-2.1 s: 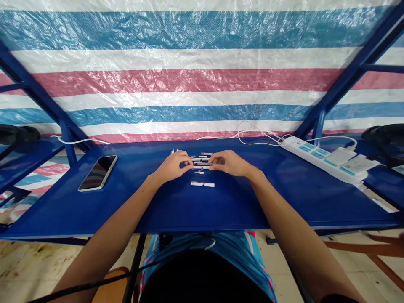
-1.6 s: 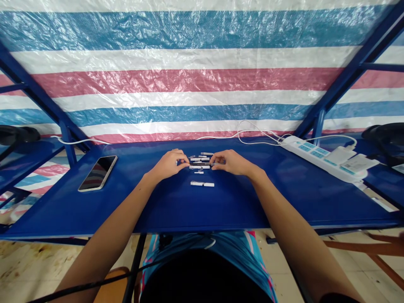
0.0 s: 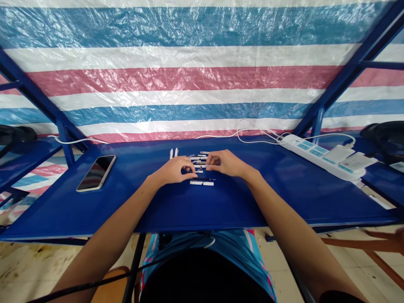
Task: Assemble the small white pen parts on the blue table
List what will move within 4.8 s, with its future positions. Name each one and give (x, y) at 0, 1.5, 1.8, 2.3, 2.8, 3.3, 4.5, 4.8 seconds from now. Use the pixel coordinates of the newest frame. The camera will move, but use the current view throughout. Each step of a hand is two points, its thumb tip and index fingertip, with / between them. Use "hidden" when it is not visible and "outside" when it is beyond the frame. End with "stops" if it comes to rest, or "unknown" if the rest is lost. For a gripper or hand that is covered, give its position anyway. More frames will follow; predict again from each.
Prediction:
white pen barrel: (202, 183) (204, 176) (204, 175) (206, 173) stops
left hand: (198, 176)/(192, 176) (203, 178)/(191, 176) (202, 177)/(192, 176) (202, 176)/(193, 177) (203, 173)/(195, 175) (202, 173)/(195, 174) (169, 142)/(178, 142) (162, 150)/(175, 149)
right hand: (204, 169)/(205, 168) (206, 158)/(208, 164) (208, 154)/(211, 160) (212, 149)/(211, 151) (206, 157)/(201, 153) (202, 157)/(197, 152) (211, 148)/(203, 139) (215, 155)/(203, 139)

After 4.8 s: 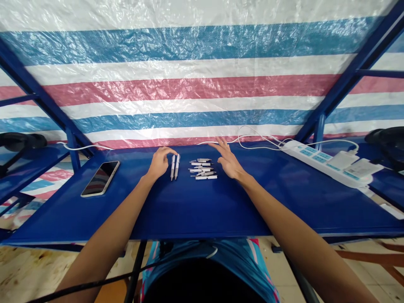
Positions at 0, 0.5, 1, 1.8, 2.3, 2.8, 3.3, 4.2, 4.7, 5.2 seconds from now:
white click pen: (177, 166) (177, 167) (176, 167) (179, 170) (180, 171) (179, 169) (179, 165) (192, 162) stops
white click pen: (173, 167) (173, 167) (173, 169) (173, 174) (173, 175) (173, 175) (166, 163) stops
left hand: (165, 156)/(178, 155) (174, 159)/(182, 166) (173, 159)/(180, 166) (177, 167)/(182, 171) (175, 167)/(182, 171) (172, 168)/(180, 170) (176, 163)/(179, 169) (194, 163)/(194, 164) (192, 160)/(192, 163) (189, 162)/(189, 163)
right hand: (217, 161)/(205, 145) (227, 157)/(218, 159) (227, 159)/(221, 162) (223, 161)/(216, 165) (222, 161)/(215, 166) (222, 161)/(214, 166) (222, 162)/(213, 166) (200, 163)/(202, 169) (204, 162)/(201, 162) (204, 162)/(202, 162)

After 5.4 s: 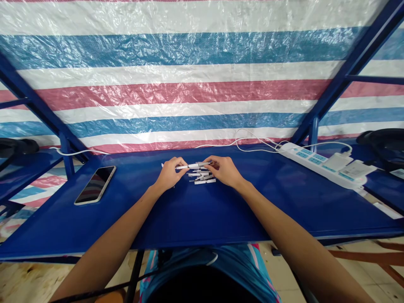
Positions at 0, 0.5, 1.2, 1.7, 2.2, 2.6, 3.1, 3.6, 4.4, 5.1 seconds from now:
left hand: (187, 168)/(186, 169) (188, 166)/(187, 168) (190, 164)/(190, 165) (189, 165)/(189, 169) (187, 170)/(184, 179) (191, 171)/(179, 180) (188, 165)/(189, 169) (189, 165)/(192, 167) (190, 167)/(186, 180) (192, 166)/(191, 168)
right hand: (202, 166)/(200, 166) (202, 166)/(200, 166) (203, 164)/(202, 172) (204, 165)/(205, 174) (201, 165)/(204, 176) (201, 168)/(200, 175) (202, 165)/(201, 175) (202, 170)/(202, 178) (206, 169)/(202, 172) (202, 163)/(202, 169)

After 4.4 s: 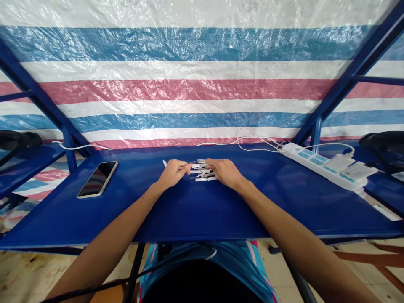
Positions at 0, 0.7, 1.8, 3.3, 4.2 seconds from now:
left hand: (191, 164)/(187, 177) (193, 164)/(192, 165) stops
right hand: (206, 167)/(202, 169) (204, 160)/(203, 167) (203, 162)/(204, 164) (215, 149)/(222, 171) (205, 157)/(210, 169)

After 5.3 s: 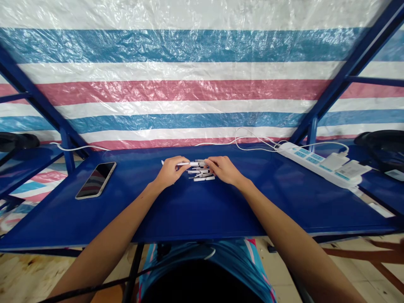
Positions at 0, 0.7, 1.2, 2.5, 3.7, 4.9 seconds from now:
white click pen: (191, 163) (191, 164) (191, 164) (195, 178) (191, 195) (185, 194)
left hand: (191, 163)/(191, 166) (190, 163)/(190, 167) (190, 163)/(190, 166) (194, 178)/(195, 179) (188, 195)/(192, 197) (184, 192)/(189, 193)
right hand: (202, 160)/(206, 171) (201, 165)/(204, 165) (202, 162)/(204, 168) (206, 178)/(208, 183) (213, 194)/(210, 196) (222, 196)/(202, 194)

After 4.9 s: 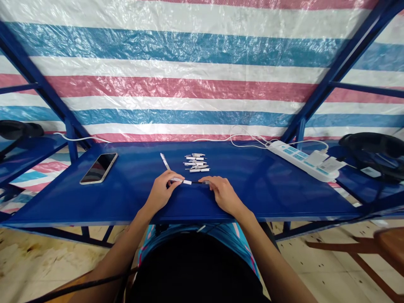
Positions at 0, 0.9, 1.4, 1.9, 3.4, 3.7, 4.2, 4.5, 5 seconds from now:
white click pen: (181, 181) (179, 179) (179, 179) (178, 176) (193, 191) (204, 189) (201, 186) stops
dark ink refill: (200, 183) (200, 179) (201, 180) (202, 178) (205, 174) (206, 173) stops
left hand: (180, 179)/(185, 180) (178, 177)/(184, 179) (177, 177)/(183, 179) (175, 175)/(180, 176) (192, 189)/(197, 192) (201, 188)/(204, 191) (192, 186)/(192, 175) (193, 184)/(195, 179) (194, 186)/(198, 177)
right hand: (214, 185)/(196, 183) (218, 183)/(202, 178) (218, 183)/(202, 178) (219, 182)/(204, 177) (220, 178)/(208, 174) (221, 176)/(209, 173) (220, 173)/(207, 172) (216, 173)/(204, 173) (219, 172)/(208, 170)

